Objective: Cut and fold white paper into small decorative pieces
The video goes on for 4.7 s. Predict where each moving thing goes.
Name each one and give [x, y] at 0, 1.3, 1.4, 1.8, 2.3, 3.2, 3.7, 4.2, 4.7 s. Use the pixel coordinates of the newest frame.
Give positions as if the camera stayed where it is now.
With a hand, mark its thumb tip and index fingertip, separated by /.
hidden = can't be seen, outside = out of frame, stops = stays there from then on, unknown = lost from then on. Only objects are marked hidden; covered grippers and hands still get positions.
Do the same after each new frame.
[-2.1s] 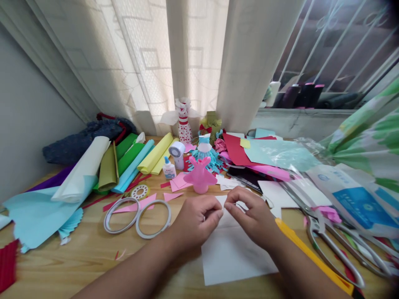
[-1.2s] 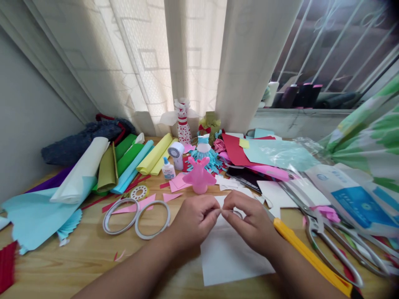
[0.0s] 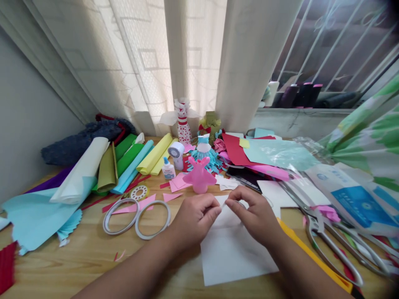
right hand: [228, 201]/[233, 208] [227, 206]/[229, 213] [224, 210]/[229, 219] [224, 209]/[230, 218] [226, 208]/[228, 216] [228, 204]/[231, 211] [225, 208]/[231, 218] [226, 205]/[228, 211] [224, 210]/[228, 218]

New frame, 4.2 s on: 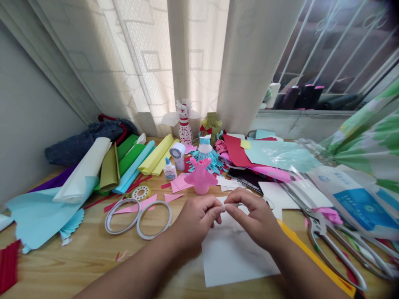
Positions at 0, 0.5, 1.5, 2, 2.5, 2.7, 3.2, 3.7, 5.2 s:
narrow white paper strip: [224, 207] [221, 209] [222, 207] [223, 207] [223, 204] [223, 195] [225, 202] [222, 188] [200, 167]
left hand: [223, 208]/[222, 221] [221, 209]/[219, 220] [220, 206]/[219, 219] [220, 207]/[217, 219] [222, 207]/[220, 214] [215, 199]/[212, 207] [226, 206]/[224, 216] [214, 191]/[209, 197] [188, 169]/[183, 172]
right hand: [227, 206]/[229, 212] [225, 210]/[229, 219] [227, 207]/[230, 215] [227, 204]/[230, 211] [227, 205]/[227, 208] [234, 195]/[232, 198] [234, 201]/[225, 196] [235, 192]/[232, 192] [213, 161]/[215, 167]

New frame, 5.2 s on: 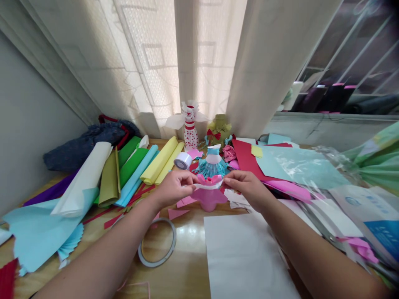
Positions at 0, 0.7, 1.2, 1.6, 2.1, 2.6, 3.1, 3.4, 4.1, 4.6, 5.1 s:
narrow white paper strip: [209, 186] [210, 193] [211, 196] [217, 220] [232, 259] [200, 201] [215, 230] [216, 242] [220, 222] [214, 218] [213, 230]
pink paper dress: [209, 193] [209, 193] [210, 203] [214, 228] [230, 268] [209, 215] [218, 210] [220, 209] [219, 210] [213, 209] [214, 209]
left hand: [195, 188]/[190, 192] [205, 188]/[203, 189] [208, 191]/[204, 191] [219, 209]/[206, 205] [232, 245]/[213, 227] [203, 215]/[194, 203] [212, 226]/[217, 224] [220, 241]/[230, 230] [217, 227]/[225, 225] [216, 218]/[219, 221] [212, 214]/[212, 220]
right hand: [224, 179]/[225, 185] [213, 184]/[216, 185] [213, 191]/[213, 190] [213, 204]/[217, 206] [231, 220]/[230, 215] [218, 253]/[206, 247] [224, 233]/[214, 221] [229, 227]/[220, 218] [226, 220]/[221, 216] [222, 230]/[212, 222] [221, 232]/[211, 226]

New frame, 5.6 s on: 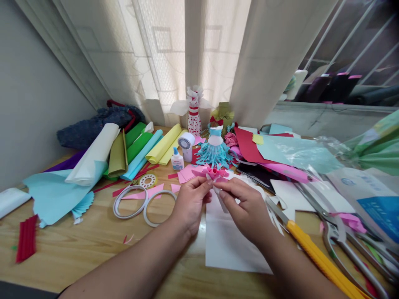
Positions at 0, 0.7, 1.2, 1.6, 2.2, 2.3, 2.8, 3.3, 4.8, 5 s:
narrow white paper strip: [216, 190] [208, 182] [212, 183] [214, 183] [214, 186] [215, 187] [215, 184] [216, 184] [210, 177] [211, 178]
right hand: [222, 192]/[213, 187] [216, 198]/[204, 193] [217, 191]/[218, 187] [220, 187]/[218, 187] [219, 193]/[214, 191] [222, 194]/[214, 192] [219, 195]/[218, 192] [223, 193]/[221, 194] [213, 184]/[215, 186] [215, 182]/[216, 189]

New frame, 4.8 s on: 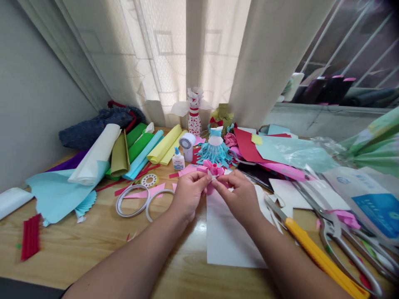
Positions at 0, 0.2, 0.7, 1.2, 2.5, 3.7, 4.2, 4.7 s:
narrow white paper strip: [211, 176] [212, 177] [214, 182] [218, 187] [218, 187] [217, 184] [215, 184] [215, 187]
left hand: [214, 176]/[210, 185] [216, 177]/[213, 186] [213, 176]/[209, 185] [214, 178]/[210, 185] [218, 180]/[215, 185] [219, 181]/[217, 184] [220, 178]/[221, 184] [222, 184]/[215, 189]
right hand: [214, 183]/[215, 184] [216, 181]/[217, 188] [222, 188]/[214, 184] [223, 190]/[211, 185] [227, 197]/[223, 199] [225, 188]/[216, 181] [223, 189]/[213, 179] [223, 192]/[213, 187]

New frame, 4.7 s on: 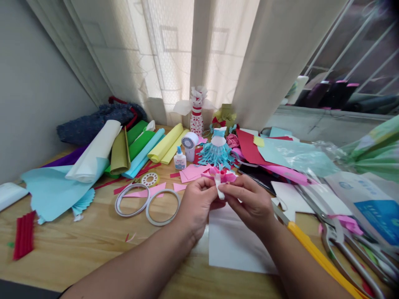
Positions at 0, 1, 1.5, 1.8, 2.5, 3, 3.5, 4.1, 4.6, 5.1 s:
narrow white paper strip: [219, 189] [217, 197] [204, 190] [191, 158] [172, 152] [176, 153] [200, 167] [236, 187] stops
pink paper dress: [220, 177] [225, 185] [219, 186] [208, 186] [199, 184] [201, 179] [209, 166] stops
left hand: [226, 186]/[219, 190] [222, 183]/[215, 183] [213, 174]/[210, 180] [192, 161]/[189, 166] [170, 152]/[169, 156] [175, 152]/[174, 157] [197, 168]/[193, 177] [231, 188]/[228, 194] [235, 194]/[234, 197] [236, 197]/[231, 199]
right hand: [228, 194]/[218, 188] [239, 191]/[241, 178] [236, 182]/[225, 187] [231, 176]/[219, 183] [212, 168]/[200, 160] [209, 168]/[206, 172] [222, 167]/[214, 146] [247, 199]/[243, 196] [244, 197]/[245, 196] [240, 196]/[243, 196]

